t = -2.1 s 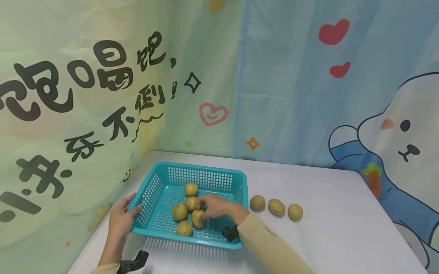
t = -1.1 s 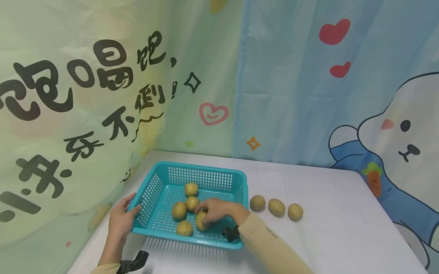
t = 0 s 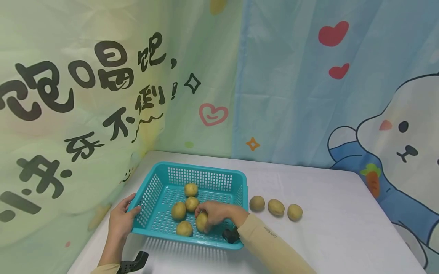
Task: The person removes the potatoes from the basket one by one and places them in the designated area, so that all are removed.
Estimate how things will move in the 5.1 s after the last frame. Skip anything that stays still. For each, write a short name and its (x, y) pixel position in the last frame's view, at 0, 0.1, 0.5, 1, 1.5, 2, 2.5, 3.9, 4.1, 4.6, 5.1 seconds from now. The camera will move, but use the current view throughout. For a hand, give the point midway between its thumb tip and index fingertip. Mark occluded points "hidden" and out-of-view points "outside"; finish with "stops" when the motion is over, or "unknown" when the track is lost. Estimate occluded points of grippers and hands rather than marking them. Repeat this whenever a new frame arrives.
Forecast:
yellow potato: (203, 222) (203, 222) (199, 213) (196, 199) (206, 190) (219, 193) (235, 204) (258, 237) (258, 235) (259, 226) (256, 225)
right hand: (206, 222) (206, 221) (202, 211) (200, 195) (209, 190) (219, 193) (234, 201) (257, 231) (258, 230) (259, 221) (258, 219)

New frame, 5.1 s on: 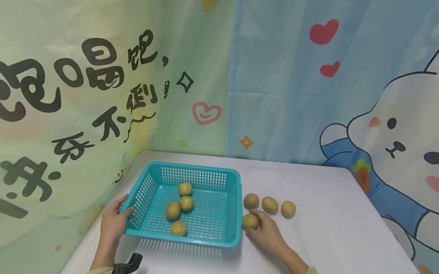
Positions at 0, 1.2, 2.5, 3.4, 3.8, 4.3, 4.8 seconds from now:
right hand: (252, 217) (256, 198) (203, 186) (191, 194) (193, 201) (197, 199) (199, 194)

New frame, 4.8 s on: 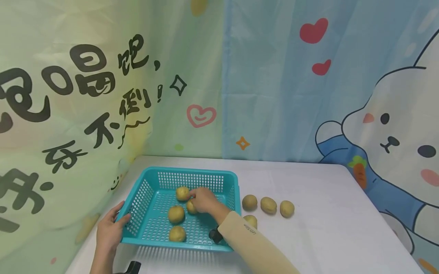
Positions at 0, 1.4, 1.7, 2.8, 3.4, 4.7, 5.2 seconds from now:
yellow potato: (193, 206) (189, 194) (190, 191) (208, 191) (235, 195) (270, 226) (270, 227)
right hand: (197, 198) (192, 193) (193, 190) (210, 188) (237, 191) (272, 222) (271, 222)

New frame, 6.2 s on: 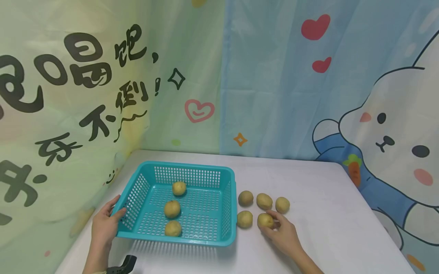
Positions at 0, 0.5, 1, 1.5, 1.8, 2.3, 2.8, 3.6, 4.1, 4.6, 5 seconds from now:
large yellow potato: (172, 209) (172, 209) (172, 209) (172, 209) (172, 209) (172, 209) (172, 209) (173, 210) (174, 211) (173, 198) (185, 188)
right hand: (267, 216) (269, 217) (282, 208) (253, 203) (233, 195) (197, 188) (186, 186) (177, 204) (178, 209) (176, 197) (189, 186)

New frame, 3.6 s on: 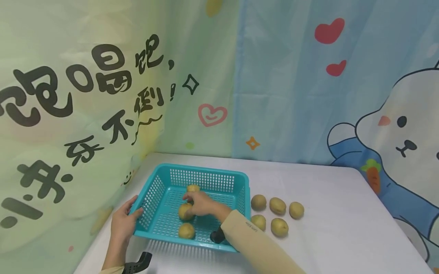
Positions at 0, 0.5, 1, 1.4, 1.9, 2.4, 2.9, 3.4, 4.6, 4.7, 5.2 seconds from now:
large yellow potato: (186, 212) (187, 212) (186, 199) (197, 190) (219, 194) (244, 200) (267, 210) (294, 218) (301, 232) stops
right hand: (190, 205) (191, 211) (189, 199) (202, 188) (223, 192) (246, 197) (269, 206) (295, 213) (303, 226) stops

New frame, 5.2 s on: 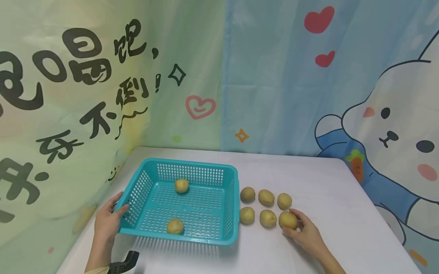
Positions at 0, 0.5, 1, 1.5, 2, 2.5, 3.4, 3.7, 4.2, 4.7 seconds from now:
right hand: (289, 216) (294, 214) (283, 197) (232, 197) (202, 192) (191, 173) (177, 205) (177, 213) (178, 226) (180, 228)

